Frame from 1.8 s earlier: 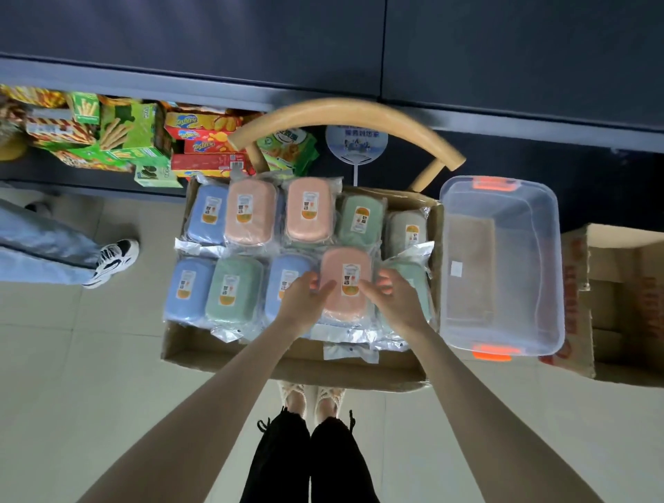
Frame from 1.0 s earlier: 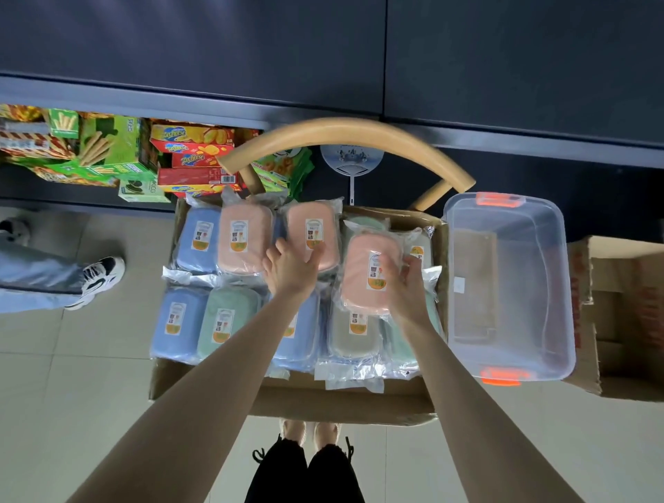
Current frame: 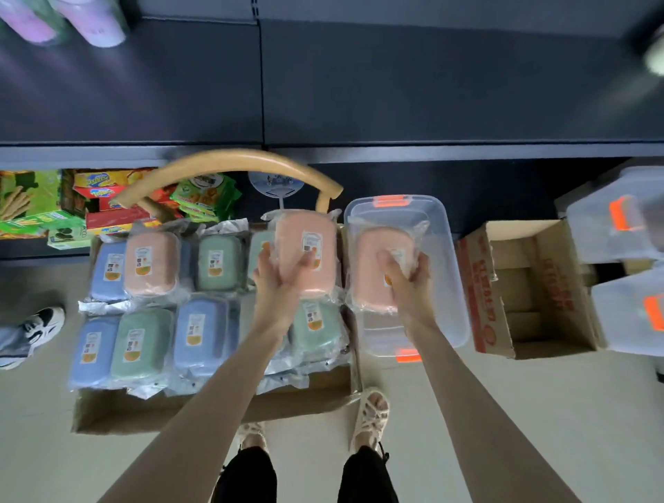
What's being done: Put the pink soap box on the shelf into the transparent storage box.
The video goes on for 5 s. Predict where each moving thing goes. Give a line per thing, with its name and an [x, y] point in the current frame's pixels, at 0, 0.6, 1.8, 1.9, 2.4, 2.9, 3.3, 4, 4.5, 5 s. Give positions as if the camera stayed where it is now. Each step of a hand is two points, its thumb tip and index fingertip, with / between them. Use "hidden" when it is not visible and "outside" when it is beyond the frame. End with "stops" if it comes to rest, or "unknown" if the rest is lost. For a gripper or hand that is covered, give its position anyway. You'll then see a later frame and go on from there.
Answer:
pink soap box: [383, 268] [439, 260] [396, 256] stops
pink soap box: [306, 253] [395, 254] [370, 254] stops
left hand: [319, 256]/[282, 241] [394, 249]/[373, 254] [370, 257]/[356, 255] [374, 260]/[360, 256] [416, 244]/[402, 224] [455, 321]/[419, 233] outside [25, 321]/[21, 288] [122, 276]/[119, 271] [144, 263]/[141, 268]
right hand: [381, 251]/[399, 245] [436, 246]/[454, 247] [394, 250]/[407, 243] [399, 258]/[408, 247] [449, 243]/[441, 223] [541, 268]/[527, 193] [236, 405]/[230, 293] [125, 301]/[146, 264] [160, 278]/[187, 266] [171, 264]/[174, 261]

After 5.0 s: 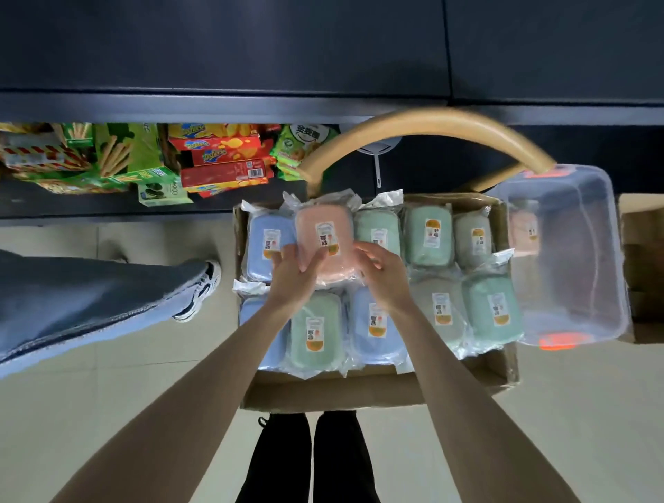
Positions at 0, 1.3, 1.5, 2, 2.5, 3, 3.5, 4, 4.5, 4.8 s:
pink soap box: [326, 241] [445, 301] [447, 283] [436, 281] [443, 282] [544, 274] [569, 274] [501, 240] [483, 232] [500, 231]
green soap box: [493, 309] [503, 282] [492, 264] [484, 267] [509, 264] [625, 281] [642, 276] [557, 242] [534, 237] [551, 238]
left hand: [324, 247]/[307, 249] [456, 300]/[438, 309] [458, 281]/[441, 289] [452, 280]/[426, 291] [467, 290]/[441, 281] [585, 286]/[551, 274] [613, 278]/[566, 262] [521, 236]/[500, 242] [503, 229]/[483, 231] [528, 231]/[514, 231]
right hand: [356, 250]/[350, 244] [503, 294]/[515, 285] [493, 274]/[505, 261] [484, 277]/[494, 264] [519, 271]/[526, 251] [634, 287]/[645, 278] [658, 278]/[657, 271] [568, 243]/[572, 237] [545, 237]/[549, 232] [565, 237]/[566, 233]

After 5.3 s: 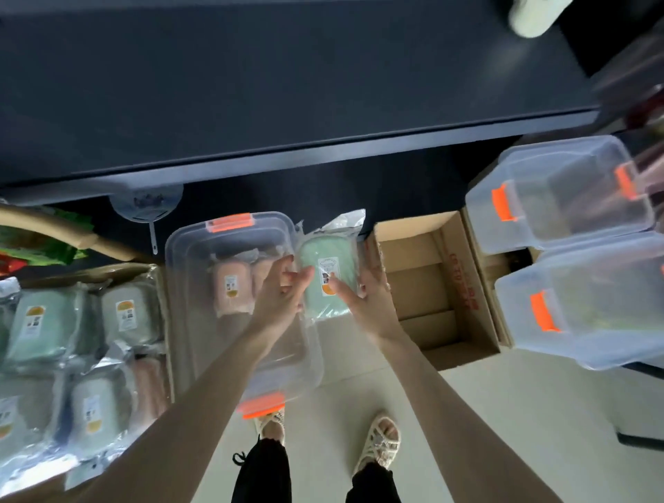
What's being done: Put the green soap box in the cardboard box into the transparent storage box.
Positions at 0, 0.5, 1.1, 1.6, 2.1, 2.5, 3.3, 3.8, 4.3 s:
green soap box: [328, 275] [572, 294] [600, 225] [553, 204] [497, 214] stops
left hand: [311, 264]/[303, 259] [605, 286]/[569, 258] [619, 210]/[597, 203] [560, 194]/[545, 194] [503, 202]/[493, 209] [542, 195]/[522, 189] outside unknown
right hand: [330, 277]/[339, 260] [598, 312]/[604, 294] [623, 232]/[621, 212] [570, 207]/[564, 194] [514, 222]/[505, 210] [554, 211]/[540, 193] outside unknown

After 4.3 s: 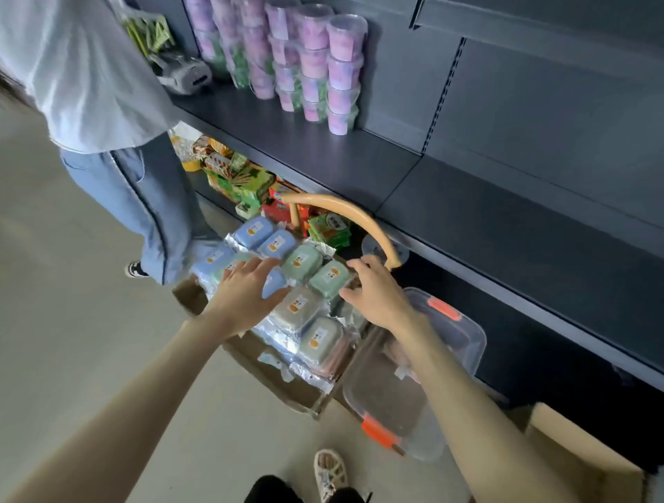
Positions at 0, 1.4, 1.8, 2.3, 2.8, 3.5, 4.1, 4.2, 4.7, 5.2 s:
blue soap box: [272, 282] [266, 287] [261, 279] [305, 323] [421, 499] outside outside outside outside outside
gray soap box: [297, 308] [299, 306] [296, 301] [339, 380] outside outside outside outside outside outside
left hand: [288, 285]/[279, 256] [272, 285]/[253, 276] [270, 274]/[258, 273] [311, 321]/[302, 307] outside/[416, 477] outside outside outside outside outside
right hand: [341, 286]/[350, 263] [289, 294]/[307, 306] [294, 291]/[314, 302] [339, 367]/[367, 381] outside outside outside outside outside outside

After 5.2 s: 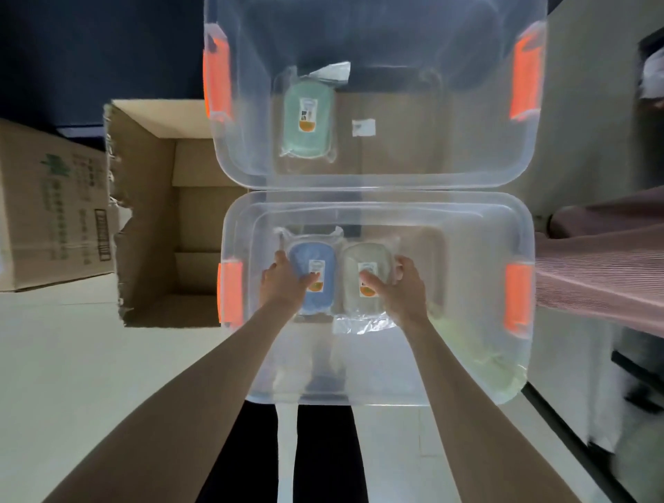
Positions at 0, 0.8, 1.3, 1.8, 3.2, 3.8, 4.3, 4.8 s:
blue soap box: [312, 276] [256, 267] [192, 257] hidden hidden hidden hidden hidden
gray soap box: [366, 278] [259, 270] [63, 200] [184, 186] [204, 174] stops
left hand: [316, 271]/[285, 257] [240, 297]/[216, 268] [36, 208]/[43, 195] [166, 191]/[153, 178] outside unknown
right hand: [360, 271]/[391, 257] [264, 258]/[313, 230] [76, 192]/[112, 185] [197, 180]/[225, 176] outside unknown

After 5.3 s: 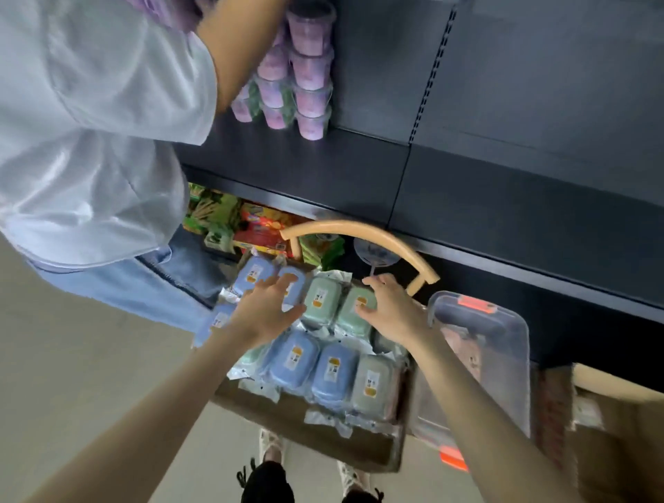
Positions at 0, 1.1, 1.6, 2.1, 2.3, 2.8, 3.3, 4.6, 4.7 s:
green soap box: [322, 299] [324, 301] [331, 297] [390, 277] [491, 285] outside outside outside outside
green soap box: [356, 310] [362, 311] [369, 310] [458, 313] [587, 349] hidden hidden outside outside
left hand: [303, 302]/[293, 273] [329, 300]/[303, 296] [338, 295]/[320, 293] [397, 280]/[382, 265] [504, 289]/[474, 259] unknown
right hand: [355, 301]/[364, 275] [351, 307]/[375, 317] [358, 309]/[381, 317] [449, 313]/[476, 312] [582, 345]/[619, 352] unknown

